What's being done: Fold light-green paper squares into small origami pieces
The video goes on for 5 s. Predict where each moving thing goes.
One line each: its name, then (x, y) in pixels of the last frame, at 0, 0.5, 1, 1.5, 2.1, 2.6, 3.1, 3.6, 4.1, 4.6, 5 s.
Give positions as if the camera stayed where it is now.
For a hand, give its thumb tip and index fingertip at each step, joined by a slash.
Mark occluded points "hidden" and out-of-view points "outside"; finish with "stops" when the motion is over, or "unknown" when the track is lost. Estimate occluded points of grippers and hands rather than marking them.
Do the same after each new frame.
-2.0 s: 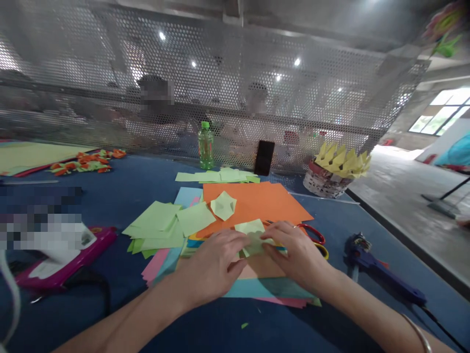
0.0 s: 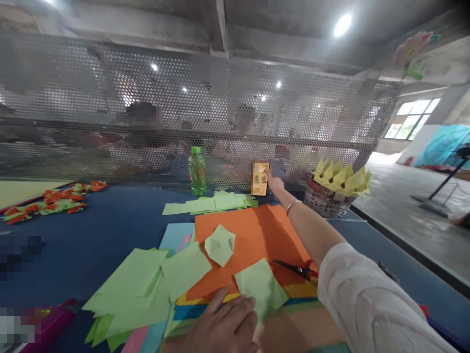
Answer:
light-green paper square: (261, 286) (261, 286) (261, 286) (261, 286) (261, 286) (261, 286) (261, 286) (263, 289) (269, 277) (273, 275) (278, 266)
creased light-green paper square: (220, 245) (220, 245) (220, 245) (220, 245) (220, 245) (220, 245) (220, 245) (220, 245) (220, 245) (223, 241) (250, 268)
scissors with red and yellow handles: (303, 272) (303, 272) (303, 272) (303, 272) (303, 272) (314, 276) (311, 266) (329, 279) stops
left hand: (257, 332)/(256, 319) (257, 338)/(261, 329) (253, 337)/(261, 328) (253, 338)/(261, 329) (256, 332)/(262, 328) (255, 328)/(263, 313) (254, 324)/(262, 305) (248, 307)/(260, 299) (230, 278)/(224, 255) (218, 258)/(227, 252) (232, 282)/(248, 290)

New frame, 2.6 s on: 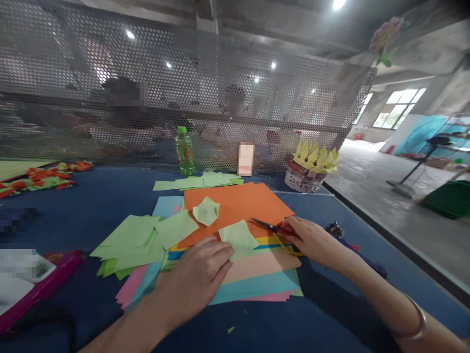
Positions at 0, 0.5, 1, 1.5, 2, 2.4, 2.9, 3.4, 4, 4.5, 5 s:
light-green paper square: (239, 237) (239, 237) (239, 240) (244, 232) (246, 229) (251, 224) stops
creased light-green paper square: (206, 211) (206, 211) (206, 211) (206, 211) (207, 209) (227, 222) (237, 249) (233, 258) (236, 261) (228, 262) (233, 271)
scissors with red and yellow handles: (280, 230) (274, 220) (285, 226) stops
left hand: (230, 261)/(237, 254) (229, 261)/(237, 250) (225, 249)/(235, 245) (213, 234)/(209, 220) (203, 221)/(211, 218) (211, 230)/(224, 237) (219, 248)/(225, 263) (215, 248)/(233, 252) (213, 296)/(247, 292) (215, 296)/(245, 300) (223, 268)/(245, 258)
right hand: (289, 234)/(284, 231) (272, 236)/(265, 231) (250, 246)/(251, 250) (259, 239)/(254, 243) (262, 236)/(256, 237) (266, 236)/(253, 218) (261, 251)/(252, 260) (252, 269)/(244, 274) (261, 268)/(250, 277) (244, 277)/(228, 254) (248, 274)/(231, 255)

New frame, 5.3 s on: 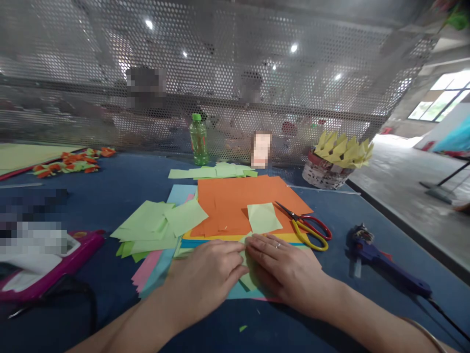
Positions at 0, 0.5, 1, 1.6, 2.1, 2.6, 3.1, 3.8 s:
creased light-green paper square: (248, 268) (251, 257) (248, 259) (247, 254) (243, 261) (241, 257) (244, 265) (246, 252)
left hand: (246, 263)/(246, 266) (240, 261)/(242, 265) (241, 260)/(243, 265) (233, 242)/(230, 245) (237, 242)/(231, 251) (234, 235)/(224, 248) (240, 238)/(231, 253) (246, 241)/(241, 239)
right hand: (260, 267)/(245, 251) (262, 266)/(266, 275) (258, 280)/(252, 271) (263, 277)/(253, 275) (266, 289)/(252, 280) (265, 289)/(251, 280) (264, 253)/(259, 233) (269, 249)/(273, 245)

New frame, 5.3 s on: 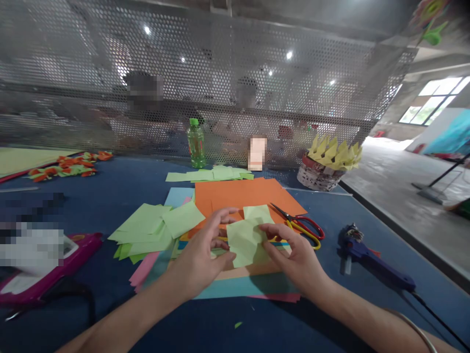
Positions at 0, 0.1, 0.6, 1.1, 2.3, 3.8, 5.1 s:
left hand: (237, 252)/(237, 215) (239, 255)/(245, 227) (237, 250)/(240, 234) (233, 245)/(238, 234) (237, 245)/(237, 234) (235, 254)/(239, 245) (234, 248)/(241, 229)
right hand: (268, 242)/(260, 230) (268, 242)/(260, 229) (264, 244)/(258, 231) (265, 244)/(258, 230) (266, 243)/(259, 230) (267, 243)/(262, 233) (255, 241)/(265, 252)

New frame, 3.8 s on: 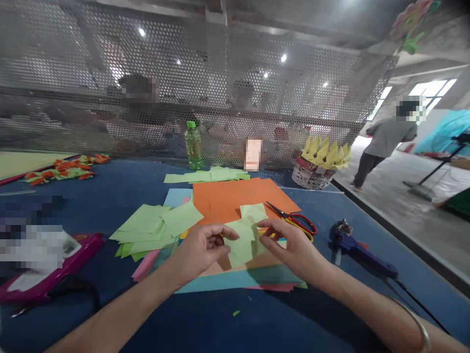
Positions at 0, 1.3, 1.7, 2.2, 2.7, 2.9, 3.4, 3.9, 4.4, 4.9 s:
creased light-green paper square: (244, 241) (237, 244) (238, 250) (236, 237) (237, 235) (238, 239) (239, 247) (240, 245) (242, 238) (237, 236)
left hand: (232, 249)/(237, 241) (232, 243)/(238, 226) (230, 261)/(249, 238) (231, 251)/(242, 216) (230, 251)/(240, 213) (231, 255)/(243, 217) (234, 242)/(239, 233) (234, 243)/(237, 233) (232, 239)/(238, 223) (232, 234)/(231, 226)
right hand: (263, 238)/(257, 229) (252, 237)/(261, 247) (254, 232)/(252, 232) unknown

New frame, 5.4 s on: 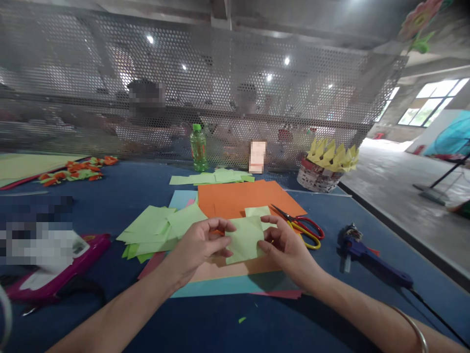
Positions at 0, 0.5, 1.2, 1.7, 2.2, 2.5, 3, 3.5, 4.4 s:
light-green paper square: (258, 213) (258, 213) (250, 230) (246, 246) (247, 249) stops
creased light-green paper square: (245, 239) (231, 231) (217, 222) stops
left hand: (239, 237)/(234, 232) (220, 227)/(222, 226) (240, 247)/(247, 232) (249, 275)/(248, 260) (227, 260)/(230, 273) (240, 258)/(242, 254) (235, 248)/(236, 247) (235, 253)/(245, 257) (224, 268)/(220, 280)
right hand: (259, 241)/(260, 223) (263, 237)/(261, 227) (264, 236)/(257, 241) (259, 256)/(255, 263) (257, 257)/(257, 257) (255, 253)/(256, 259) (261, 251)/(256, 231) (261, 254)/(255, 231) (265, 259)/(255, 237)

